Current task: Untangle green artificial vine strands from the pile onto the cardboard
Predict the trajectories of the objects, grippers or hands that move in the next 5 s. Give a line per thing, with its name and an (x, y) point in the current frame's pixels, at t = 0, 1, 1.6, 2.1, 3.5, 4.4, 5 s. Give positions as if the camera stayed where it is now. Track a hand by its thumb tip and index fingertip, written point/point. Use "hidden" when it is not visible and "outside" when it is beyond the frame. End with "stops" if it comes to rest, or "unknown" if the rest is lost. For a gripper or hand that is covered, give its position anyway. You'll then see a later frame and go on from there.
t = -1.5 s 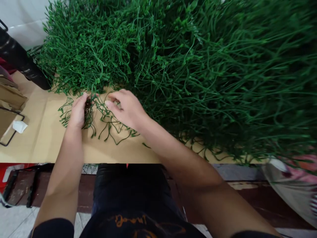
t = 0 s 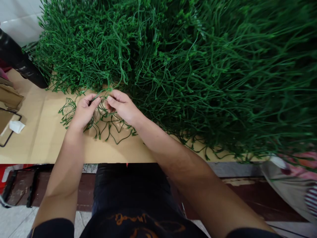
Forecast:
green artificial vine strand: (99, 104) (90, 103) (102, 103) (92, 106) (98, 103) (100, 104) (102, 104)
left hand: (103, 98)/(101, 100) (94, 93)/(94, 99) (107, 101)/(105, 99) (87, 91)/(89, 91) (102, 97)/(99, 96) (103, 94)/(101, 101) (105, 96)/(103, 102)
right hand: (101, 95)/(108, 102) (144, 71)/(147, 59) (108, 97)/(110, 101) (107, 100)/(104, 105) (107, 102)/(108, 98) (105, 103)/(111, 111) (109, 105)/(113, 110)

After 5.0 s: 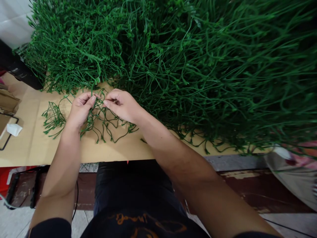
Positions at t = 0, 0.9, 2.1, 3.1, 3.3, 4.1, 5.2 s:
green artificial vine strand: (96, 103) (96, 102) (103, 107) (94, 104) (97, 103) (100, 102) (88, 102)
left hand: (98, 95)/(97, 101) (97, 95)/(94, 102) (110, 100)/(105, 108) (98, 93)/(95, 101) (99, 94)/(97, 102) (102, 97)/(97, 105) (91, 92)/(91, 99)
right hand: (103, 104)/(107, 108) (101, 93)/(105, 98) (105, 96)/(109, 102) (99, 109)/(106, 114) (102, 100)/(109, 107) (98, 102)/(105, 111) (109, 103)/(106, 89)

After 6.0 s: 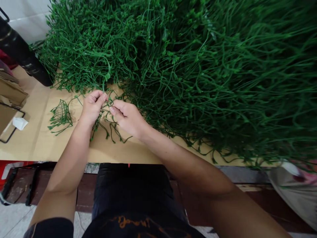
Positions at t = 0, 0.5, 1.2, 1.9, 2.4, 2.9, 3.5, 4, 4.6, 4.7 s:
green artificial vine strand: (105, 103) (92, 104) (103, 101) (96, 99) (94, 101) (98, 100) (96, 100) (89, 101) (83, 103) (84, 102)
left hand: (101, 91)/(99, 98) (96, 86)/(95, 95) (106, 91)/(102, 99) (93, 87)/(90, 94) (95, 86)/(95, 94) (98, 87)/(98, 94) (89, 82)/(88, 91) unknown
right hand: (107, 115)/(113, 122) (133, 102)/(132, 105) (117, 92)/(105, 100) (106, 135)/(110, 141) (173, 75)/(182, 57) (100, 111)/(106, 115) (107, 101)/(117, 107) (91, 159)/(104, 161) (118, 112)/(120, 108) (100, 123)/(105, 118)

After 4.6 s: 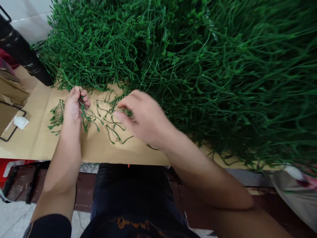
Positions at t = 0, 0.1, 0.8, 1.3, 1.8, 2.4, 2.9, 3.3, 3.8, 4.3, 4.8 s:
green artificial vine strand: (82, 102) (84, 102) (94, 100) (98, 98) (101, 98) (100, 98) (98, 98) (82, 97) (97, 97) (97, 96) (95, 94)
left hand: (80, 83)/(80, 91) (81, 81)/(81, 91) (86, 85)/(94, 85) (96, 89)/(96, 92) (97, 87)/(103, 89) (99, 88)/(102, 97) (98, 89)/(101, 96) (82, 87)/(83, 93) (100, 87)/(100, 96) (94, 88)/(95, 95) (94, 86)/(97, 94)
right hand: (117, 112)/(119, 108) (99, 123)/(104, 118) (104, 108)/(106, 115) (111, 105)/(105, 105) (113, 105)/(111, 108) (110, 105)/(112, 106) (105, 107)/(115, 117) (93, 134)/(102, 138) (101, 115)/(103, 113) (103, 118)/(106, 124) (114, 102)/(117, 101)

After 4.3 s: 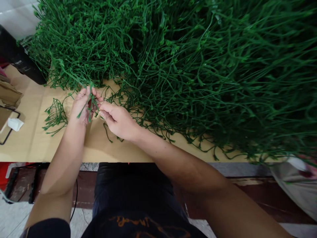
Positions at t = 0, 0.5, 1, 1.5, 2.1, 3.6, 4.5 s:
green artificial vine strand: (91, 94) (89, 92) (93, 88) (94, 89) (96, 95) (99, 91) (13, 157)
left hand: (88, 85)/(89, 93) (87, 83)/(91, 92) (100, 86)/(103, 92) (99, 85)/(104, 92) (98, 89)/(100, 95) (106, 91)/(103, 99) (22, 134)/(53, 136)
right hand: (98, 117)/(102, 123) (109, 99)/(112, 98) (101, 104)/(106, 108) (100, 103)/(108, 109) (101, 106)/(109, 114) (106, 107)/(117, 118) (119, 95)/(119, 85)

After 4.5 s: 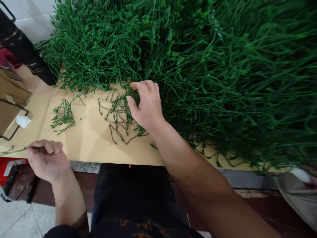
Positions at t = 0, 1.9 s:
right hand: (127, 98)/(127, 88) (120, 104)/(119, 100)

